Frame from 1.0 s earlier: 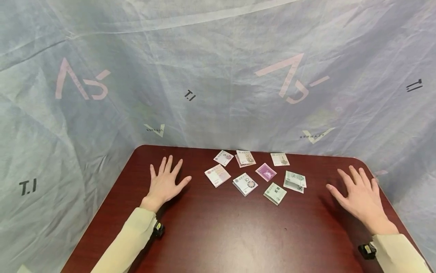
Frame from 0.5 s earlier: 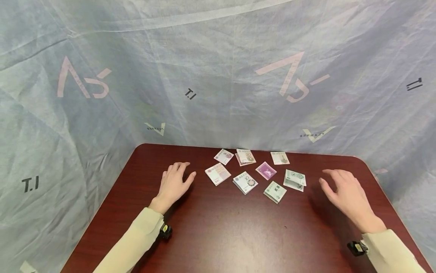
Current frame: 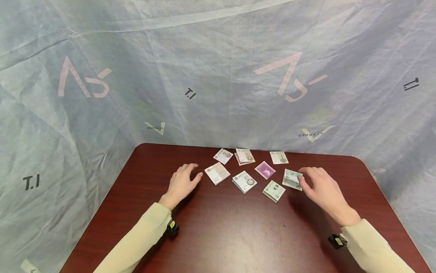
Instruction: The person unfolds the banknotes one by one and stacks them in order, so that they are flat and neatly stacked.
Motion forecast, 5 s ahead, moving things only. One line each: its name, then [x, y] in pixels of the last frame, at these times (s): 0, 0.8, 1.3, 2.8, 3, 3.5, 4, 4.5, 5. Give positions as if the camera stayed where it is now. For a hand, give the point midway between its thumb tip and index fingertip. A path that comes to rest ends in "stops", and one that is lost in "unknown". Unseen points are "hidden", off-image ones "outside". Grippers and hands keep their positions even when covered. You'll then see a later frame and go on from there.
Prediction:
pink 100 banknote: [217, 173] [217, 173] [218, 173] [217, 170] [221, 171] [232, 176] [236, 178] [239, 181] [244, 190]
left hand: [200, 170] [208, 171] [209, 173] [207, 166] [209, 166] [223, 172] [226, 174] [229, 174] [236, 179]
right hand: [301, 176] [278, 178] [274, 180] [274, 180] [273, 180] [272, 179] [272, 180] [266, 179] [257, 177]

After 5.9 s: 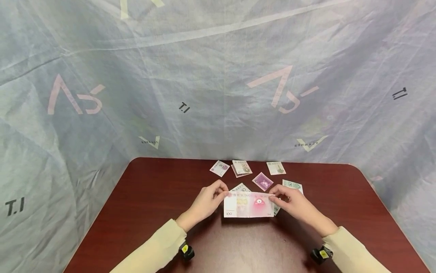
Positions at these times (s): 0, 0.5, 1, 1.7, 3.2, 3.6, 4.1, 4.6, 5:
pink 100 banknote: [249, 205] [252, 213] [252, 221] [251, 224] stops
left hand: [229, 194] [227, 203] [229, 209] [232, 218] [228, 222] stops
right hand: [271, 199] [272, 206] [273, 211] [270, 220] [268, 223] [269, 224] [270, 227] [293, 192] [300, 183]

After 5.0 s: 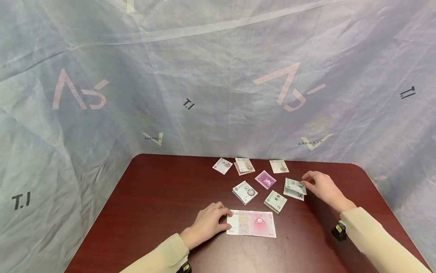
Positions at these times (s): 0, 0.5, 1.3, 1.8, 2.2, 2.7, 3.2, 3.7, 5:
green 50 banknote: [295, 188] [294, 188] [297, 187] [300, 188] [296, 186] [281, 191] [267, 197] [261, 203] [255, 206]
left hand: [232, 222] [232, 223] [232, 223] [232, 223] [231, 223] [231, 223] [231, 224] [230, 222] [246, 211]
right hand: [303, 182] [301, 186] [311, 190] [315, 192] [309, 191] [295, 196] [282, 202] [275, 208] [267, 215]

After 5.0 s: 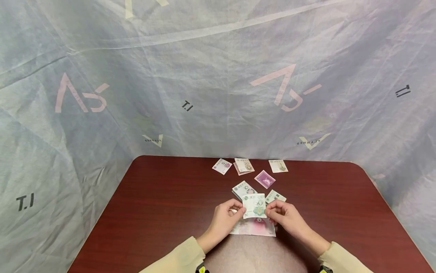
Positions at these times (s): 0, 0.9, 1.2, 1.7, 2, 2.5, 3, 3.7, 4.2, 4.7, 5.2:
green 50 banknote: [254, 206] [255, 212] [256, 215] [257, 210] [256, 206] [255, 207] [252, 222] stops
left hand: [246, 211] [245, 212] [245, 214] [237, 211] [234, 209] [232, 206] [232, 223] stops
right hand: [267, 214] [270, 197] [269, 204] [279, 207] [278, 203] [276, 209] [272, 224] [269, 223] [269, 224] stops

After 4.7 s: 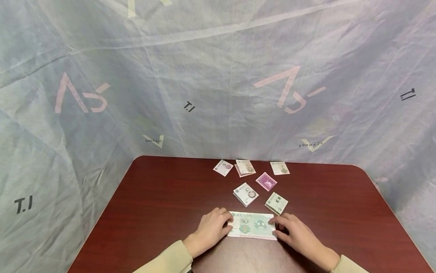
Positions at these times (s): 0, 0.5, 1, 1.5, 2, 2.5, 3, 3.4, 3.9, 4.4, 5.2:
left hand: [232, 226] [233, 227] [233, 225] [235, 216] [232, 225] [234, 197] [237, 169] [239, 166] [241, 166] [241, 165] [235, 173]

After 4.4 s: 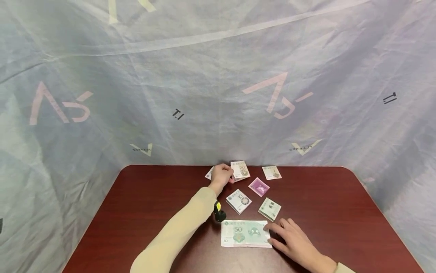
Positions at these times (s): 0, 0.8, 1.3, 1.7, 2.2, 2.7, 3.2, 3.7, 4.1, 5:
brown 20 banknote: [240, 170] [237, 177] [241, 189] [250, 204] [251, 204] [249, 206] [248, 206] [251, 203] [249, 199] [248, 211]
left hand: [233, 171] [228, 180] [231, 191] [240, 203] [234, 204] [239, 205] [238, 205] [232, 202] [227, 195] [228, 211]
right hand: [267, 235] [267, 237] [266, 224] [266, 200] [271, 208] [267, 203] [261, 207] [268, 201] [272, 200] [270, 213]

